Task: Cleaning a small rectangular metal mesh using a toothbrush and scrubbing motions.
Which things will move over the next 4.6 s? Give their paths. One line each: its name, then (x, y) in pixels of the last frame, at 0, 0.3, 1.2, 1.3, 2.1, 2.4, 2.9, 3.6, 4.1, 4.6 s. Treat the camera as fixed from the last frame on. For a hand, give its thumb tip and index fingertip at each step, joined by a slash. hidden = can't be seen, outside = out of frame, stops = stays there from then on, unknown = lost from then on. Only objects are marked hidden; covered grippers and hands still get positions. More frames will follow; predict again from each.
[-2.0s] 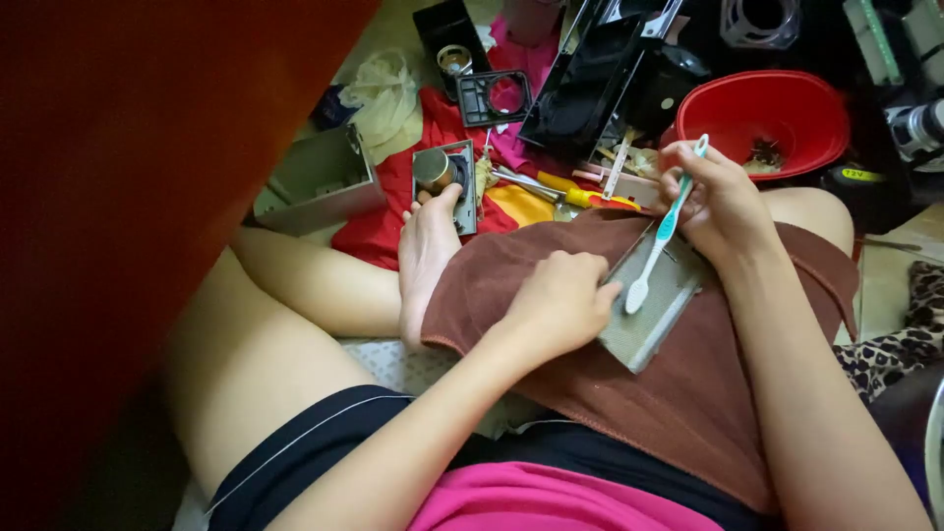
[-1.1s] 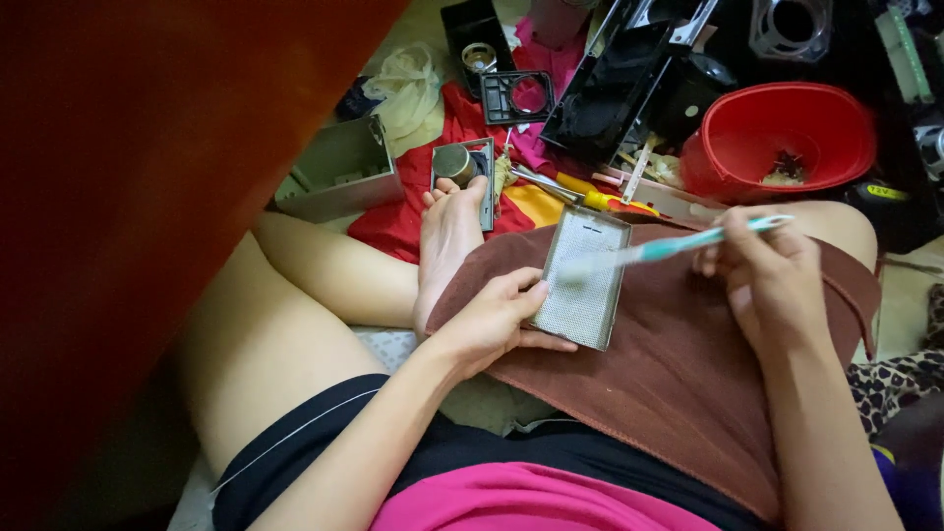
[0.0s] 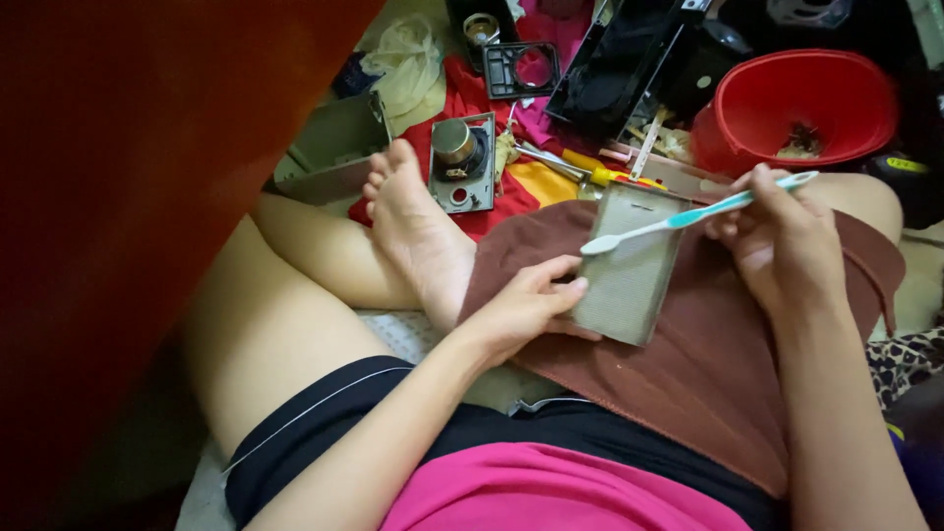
white and teal toothbrush: (696, 215) (726, 208) (697, 216) (694, 218) (708, 219) (698, 225) (696, 224) (693, 225) (698, 224) (693, 229)
left hand: (584, 286)/(604, 271) (581, 280)/(597, 269) (587, 281)/(601, 272) (589, 280)/(602, 274) (591, 283)/(605, 271) (592, 285)/(605, 273) (594, 288)/(605, 275) (595, 287)/(609, 269) (602, 338)/(617, 271) (597, 323)/(609, 261)
right hand: (764, 170)/(750, 182) (805, 164)/(787, 166) (778, 162)/(746, 179) (771, 166)/(744, 178) (784, 158)/(768, 167) (770, 164)/(750, 172) (765, 164)/(746, 168) (761, 164)/(741, 171) (769, 160)/(749, 167) (760, 162)/(738, 173)

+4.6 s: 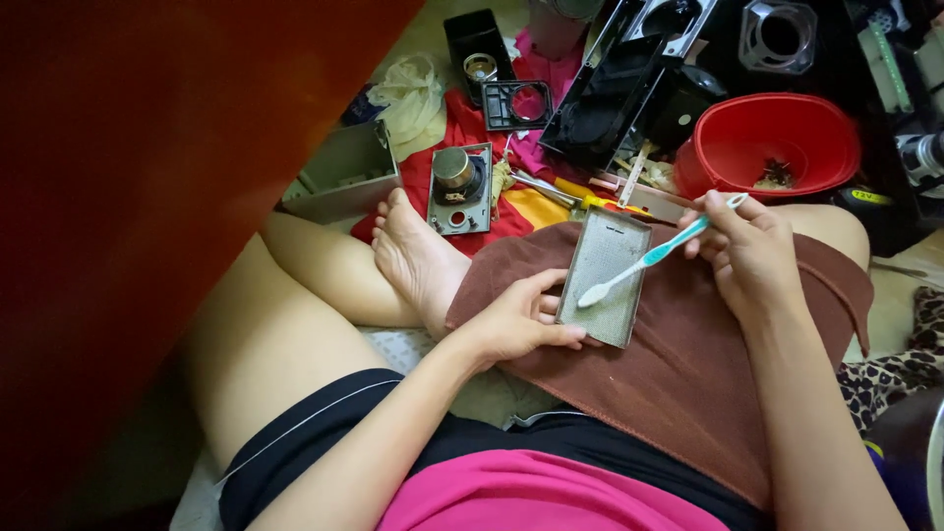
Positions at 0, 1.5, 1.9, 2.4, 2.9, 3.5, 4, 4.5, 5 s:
white and teal toothbrush: (662, 251) (667, 246) (677, 229) (730, 214) (673, 259) (651, 264) (676, 256) (680, 257) (802, 162)
rectangular metal mesh grille: (603, 277) (590, 298) (599, 303) (603, 306) stops
left hand: (574, 337)/(585, 279) (556, 349)/(574, 297) (560, 349)/(572, 297) (566, 352)/(579, 304) (567, 353)/(576, 302) (569, 357)/(579, 305) (567, 358)/(579, 306) (569, 357)/(580, 303) (563, 359)/(586, 310)
right hand: (720, 191)/(701, 200) (709, 251)/(692, 248) (679, 233)/(726, 237) (722, 207)/(795, 224) (673, 268)/(699, 254) (636, 276)/(693, 269) (672, 265)/(696, 251) (676, 268)/(698, 249) (799, 156)/(818, 159)

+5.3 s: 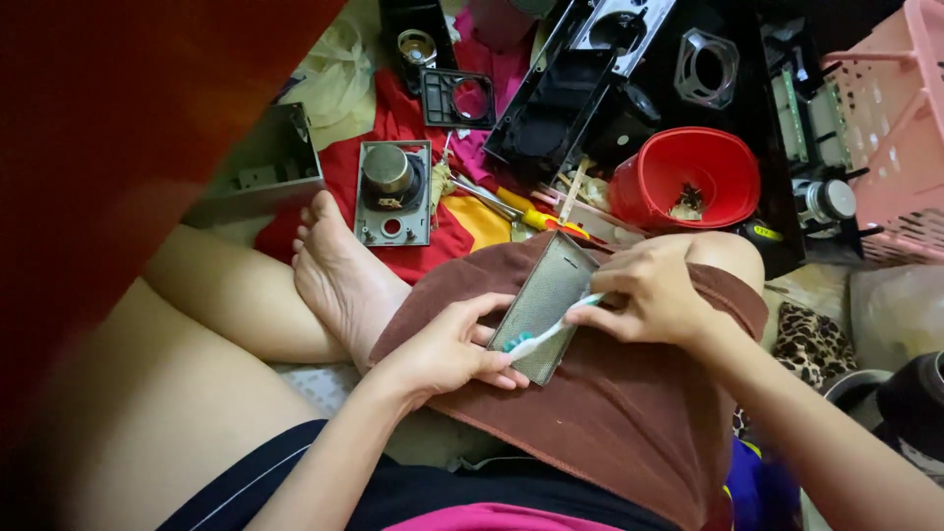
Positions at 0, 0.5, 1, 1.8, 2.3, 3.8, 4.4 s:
white and teal toothbrush: (583, 307) (605, 293) (613, 257) (629, 264) (609, 267) (603, 288) (622, 250)
right hand: (565, 315)/(612, 306) (588, 300)/(646, 297) (599, 259)/(656, 265) (630, 266)/(649, 266) (613, 264)/(623, 261) (607, 294)/(625, 280) (621, 252)/(638, 241)

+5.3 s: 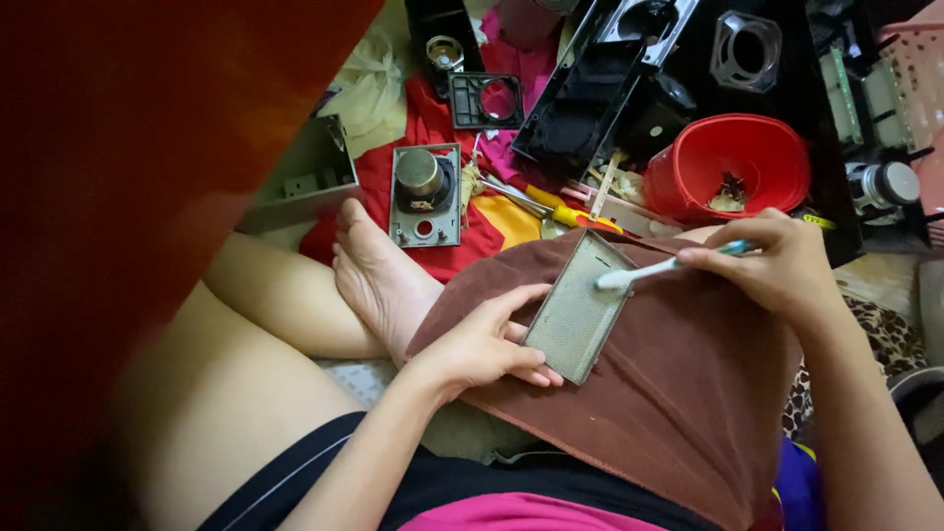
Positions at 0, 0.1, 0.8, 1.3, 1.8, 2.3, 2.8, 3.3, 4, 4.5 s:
white and teal toothbrush: (687, 260) (676, 260) (654, 276) (676, 251) (674, 251) (643, 272) (665, 249) (652, 284) (632, 297) (646, 280)
rectangular metal mesh grille: (578, 307) (579, 308) (580, 307) (576, 311) (576, 312) (579, 317) (581, 316) (586, 315) (598, 310) (587, 312)
right hand: (690, 259)/(709, 246) (677, 259)/(697, 241) (656, 273)/(685, 260) (674, 252)/(702, 232) (674, 253)/(696, 236) (641, 279)/(658, 255) (663, 258)/(682, 240) (645, 290)/(675, 274) (632, 301)/(652, 280) (645, 286)/(675, 267)

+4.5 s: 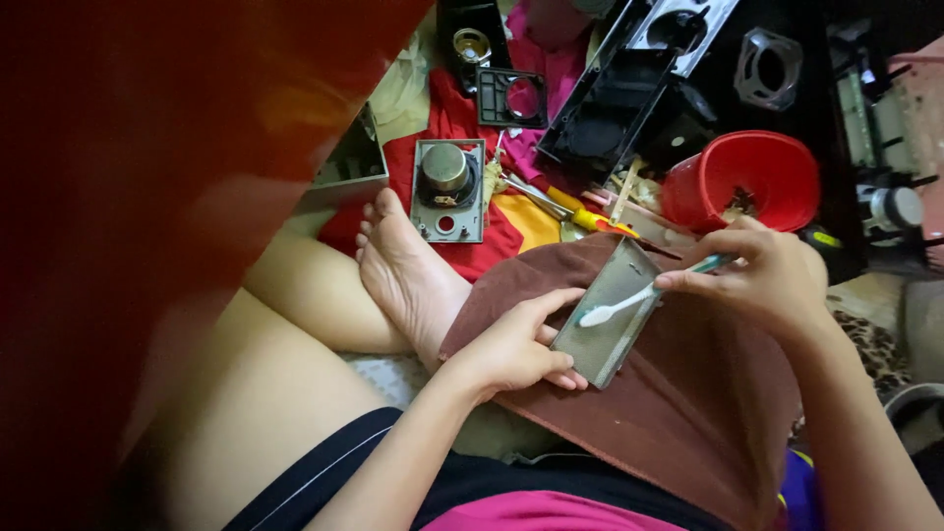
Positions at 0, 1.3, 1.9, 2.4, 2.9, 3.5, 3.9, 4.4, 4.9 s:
white and teal toothbrush: (664, 283) (679, 228) (680, 263) (677, 254) (661, 271) (679, 239) (672, 270) (683, 256) (664, 277)
brown cloth: (661, 373) (675, 373) (681, 377) (675, 373) (664, 372) (663, 371) (666, 371) (673, 377) (663, 371)
left hand: (558, 369)/(588, 298) (489, 238)/(540, 289) (578, 329)/(565, 317) (558, 310)/(566, 282) (560, 305)/(573, 283) (557, 303)/(567, 280) (558, 296)/(568, 274) (560, 301)/(572, 275) (557, 305)/(571, 278)
right hand: (663, 289)/(693, 272) (720, 229)/(721, 221) (718, 202)/(695, 228) (722, 210)/(708, 224) (694, 215)/(685, 227) (736, 199)/(729, 215) (704, 213)/(703, 221) (738, 209)/(735, 220) (693, 221)/(688, 228)

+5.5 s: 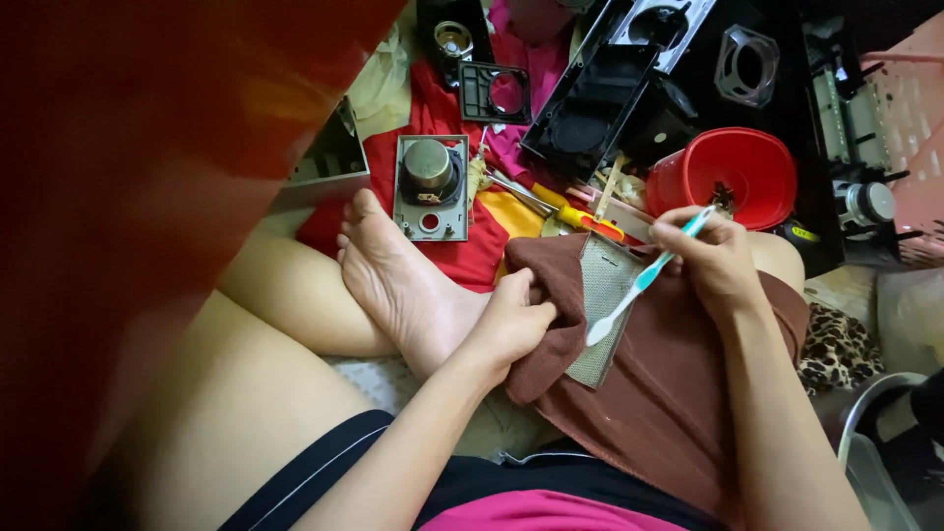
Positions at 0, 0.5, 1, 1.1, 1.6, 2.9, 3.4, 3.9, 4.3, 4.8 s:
white and teal toothbrush: (652, 271) (676, 255) (692, 237) (684, 242) (684, 241) (682, 235) (677, 260) (679, 246) stops
right hand: (655, 230)/(662, 222) (714, 203)/(704, 201) (745, 196)/(736, 193) (733, 196)/(722, 194) (733, 204)/(729, 201) (732, 204)/(733, 199) (708, 212)/(706, 211) (728, 203)/(720, 202) (716, 207)/(713, 208) (719, 204)/(718, 200)

